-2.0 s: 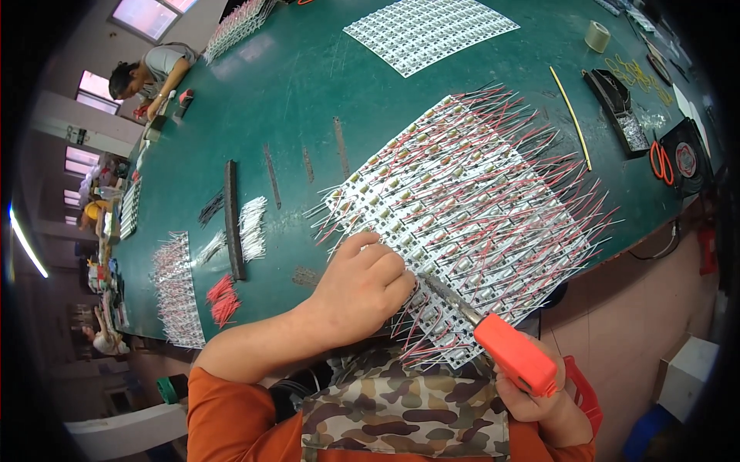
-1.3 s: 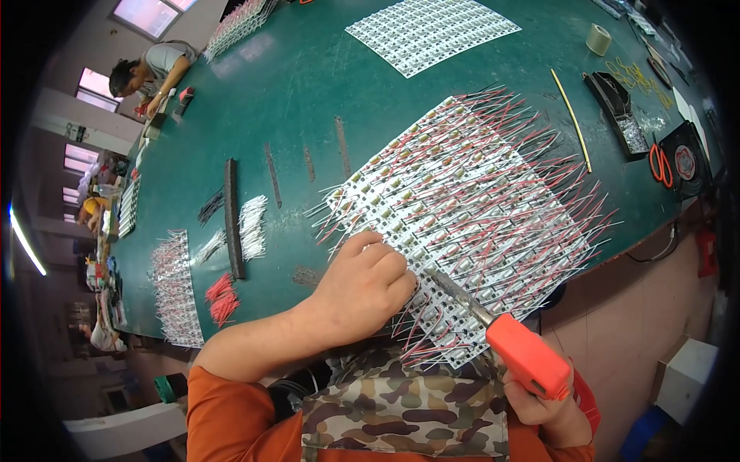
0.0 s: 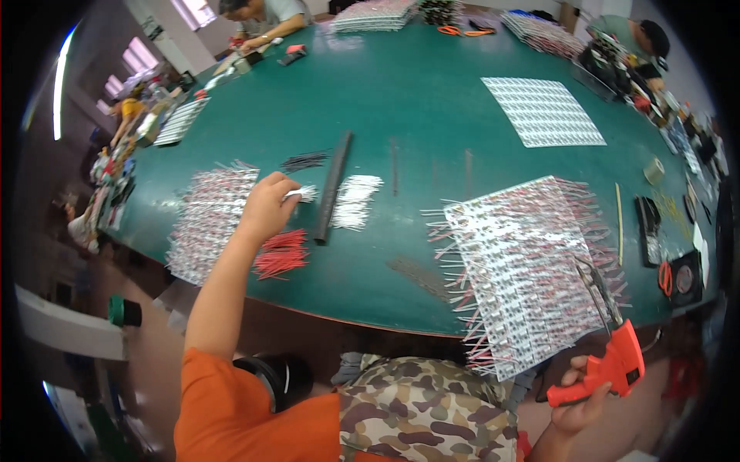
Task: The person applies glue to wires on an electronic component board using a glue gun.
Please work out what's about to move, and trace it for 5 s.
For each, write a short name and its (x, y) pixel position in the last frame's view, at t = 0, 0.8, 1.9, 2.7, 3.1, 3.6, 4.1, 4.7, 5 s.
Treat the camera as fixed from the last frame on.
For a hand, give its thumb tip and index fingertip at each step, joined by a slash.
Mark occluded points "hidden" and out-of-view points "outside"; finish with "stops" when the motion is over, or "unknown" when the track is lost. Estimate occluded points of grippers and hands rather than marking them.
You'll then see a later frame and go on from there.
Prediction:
orange soldering gun: (617, 355) (614, 358) (613, 363) (612, 360) (587, 303) (562, 312) (574, 305) (566, 337) (563, 343)
small bunch of short white wires: hidden (362, 201) (349, 198) (392, 193) (510, 304) (526, 318) (525, 342) (518, 363) (516, 362)
left hand: (299, 195)/(297, 188) (346, 207)/(350, 206) (346, 197)/(337, 196) (388, 201)/(393, 203) (507, 309)/(512, 315) (527, 314)/(529, 309) (525, 340)/(518, 330) (519, 357)/(510, 367) (511, 365)/(502, 374)
right hand: (613, 384)/(596, 357) (607, 388)/(593, 358) (604, 394)/(595, 358) (592, 388)/(588, 363) (550, 339)/(564, 300) (529, 346)/(538, 321) (534, 343)/(545, 321) (526, 359)/(532, 350) (524, 362)/(533, 348)

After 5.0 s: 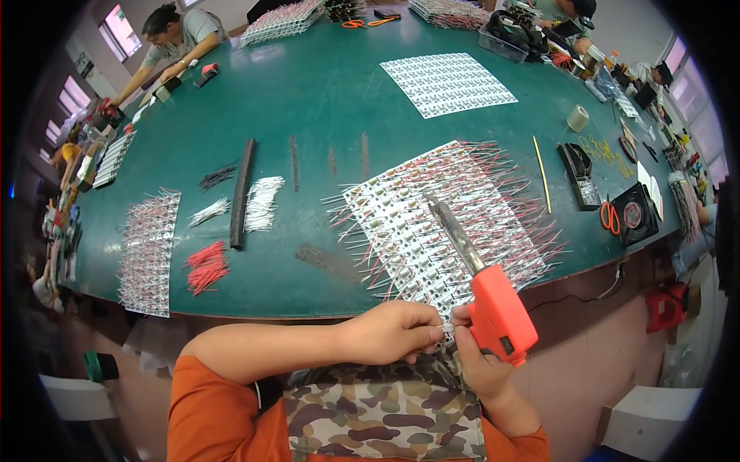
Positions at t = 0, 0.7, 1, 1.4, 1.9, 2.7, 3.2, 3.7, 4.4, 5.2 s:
orange soldering gun: (495, 301) (515, 308) (488, 307) (531, 316) (544, 318) (533, 321) (489, 346) (482, 344) (477, 344) (472, 345)
small bunch of short white wires: (447, 329) (423, 300) (439, 310) (395, 250) (331, 167) (396, 259) (410, 272) stops
left hand: (444, 333)/(439, 344) (422, 291)/(424, 298) (435, 308)/(433, 316) (384, 261)/(392, 253) (320, 180)/(326, 171) (385, 279)/(398, 264) (392, 289)/(404, 276) (391, 288)/(404, 275) (392, 288)/(401, 275) (395, 287)/(397, 279)
right hand: (456, 328)/(462, 312) (479, 341)/(487, 303) (461, 339)/(467, 302) (500, 349)/(510, 308) (513, 347)/(519, 312) (517, 362)/(521, 317) (470, 378)/(485, 344) (466, 375)/(486, 337) (463, 375)/(481, 337) (466, 370)/(480, 336)

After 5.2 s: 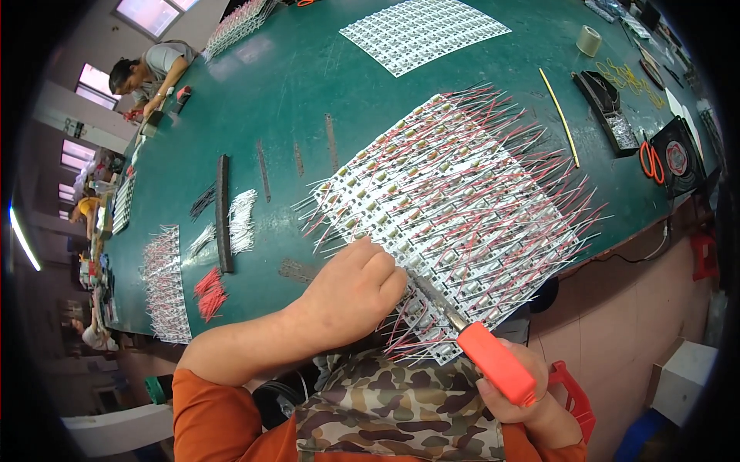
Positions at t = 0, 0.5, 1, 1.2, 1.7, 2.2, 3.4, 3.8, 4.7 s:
orange soldering gun: (487, 352) (505, 352) (491, 348) (489, 349) (498, 348) (510, 348) (499, 355) (521, 356) (508, 363)
small bunch of short white wires: (405, 270) (405, 268) (405, 269) (405, 269) (405, 268) (404, 268) (411, 280) (412, 281) (416, 284)
left hand: (388, 293)/(389, 284) (385, 294)/(393, 277) (384, 292)/(393, 277) (386, 292)/(385, 286) (385, 292)/(391, 278) (384, 292)/(391, 278) (393, 300)/(404, 284) (394, 301)/(403, 286) (398, 301)/(408, 288)
right hand: (482, 379)/(495, 344) (483, 383)/(505, 345) (484, 376)/(490, 350) (484, 378)/(498, 338) (483, 379)/(501, 339) (492, 382)/(515, 341) (484, 390)/(505, 350) (498, 394)/(512, 364) (490, 393)/(509, 360)

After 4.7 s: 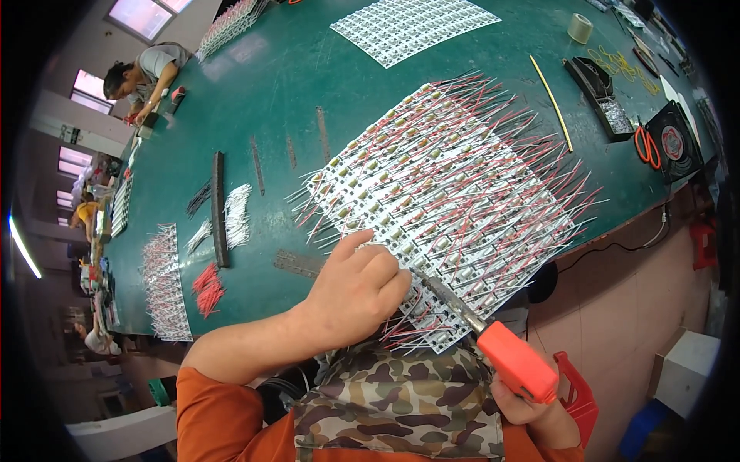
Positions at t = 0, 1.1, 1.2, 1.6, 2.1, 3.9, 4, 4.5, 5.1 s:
orange soldering gun: (506, 352) (496, 351) (495, 350) (512, 350) (522, 353) (514, 361) (517, 363) (511, 365) (508, 365)
left hand: (392, 290)/(402, 276) (390, 288)/(401, 276) (389, 290)/(400, 276) (390, 291)/(394, 280) (386, 290)/(399, 277) (395, 297)/(405, 288) (395, 296)/(408, 288) stops
right hand: (489, 383)/(507, 349) (492, 379)/(491, 364) (492, 379)/(491, 364) (493, 384)/(514, 345) (495, 389)/(509, 351) (494, 396)/(515, 358) (495, 398)/(516, 361) (491, 397)/(514, 360) (497, 391)/(500, 383)

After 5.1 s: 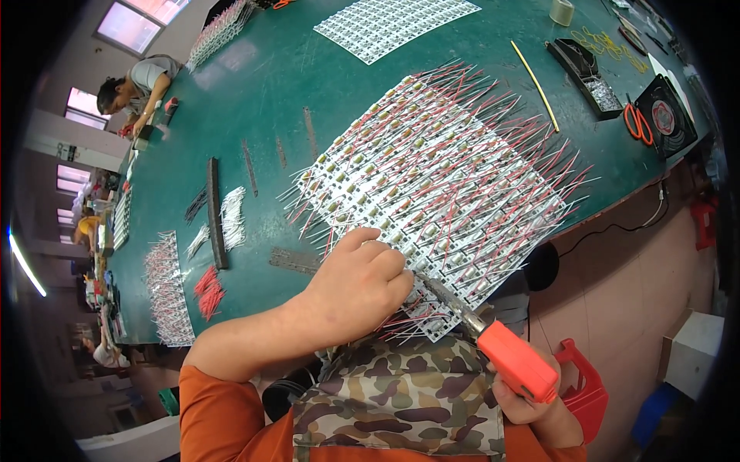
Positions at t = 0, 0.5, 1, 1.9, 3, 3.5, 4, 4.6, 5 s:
orange soldering gun: (508, 352) (503, 352) (500, 351) (517, 354) (515, 359) (507, 358) (517, 356) (561, 307) (535, 282)
left hand: (392, 289)/(405, 277) (393, 291)/(405, 278) (395, 291)/(391, 287) (392, 289)/(397, 280) (397, 299)/(414, 289) (397, 302)/(412, 289) unknown
right hand: (498, 379)/(500, 371) (496, 380)/(498, 367) (494, 380)/(497, 367) (496, 386)/(517, 349) (496, 390)/(517, 354) (491, 392)/(512, 355) (498, 394)/(516, 351) (534, 357)/(546, 298) (520, 333)/(521, 267)

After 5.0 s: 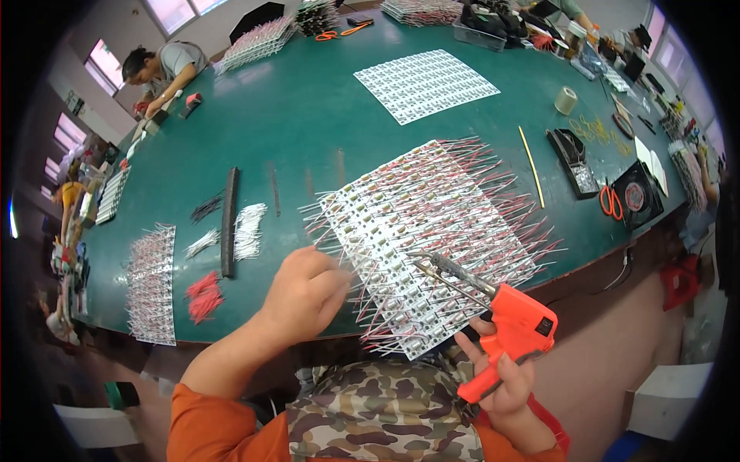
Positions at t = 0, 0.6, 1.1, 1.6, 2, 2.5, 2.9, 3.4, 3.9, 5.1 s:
orange soldering gun: (515, 319) (530, 305) (545, 307) (547, 314) (550, 317) (547, 315) (552, 322) (545, 319) stops
white circuit board panel with red and white wires: (425, 240) (421, 225) stops
small bunch of short white wires: hidden hidden hidden (258, 210) (253, 202) (318, 227) (411, 323) (406, 327) (409, 328) (406, 339)
left hand: (345, 290)/(349, 279) (245, 213)/(244, 210) (246, 215)/(254, 205) (248, 218)/(253, 211) (245, 215)/(243, 215) (304, 245)/(310, 238) (393, 326)/(401, 318) (388, 326)/(396, 317) (391, 329)/(400, 319) (390, 336)/(394, 333)
right hand: (502, 357)/(503, 309) (518, 345)/(519, 295) (531, 346)/(537, 299) (530, 351)/(539, 306) (532, 355)/(540, 311) (531, 354)/(537, 310) (534, 359)/(540, 316) (531, 356)/(532, 315) stops

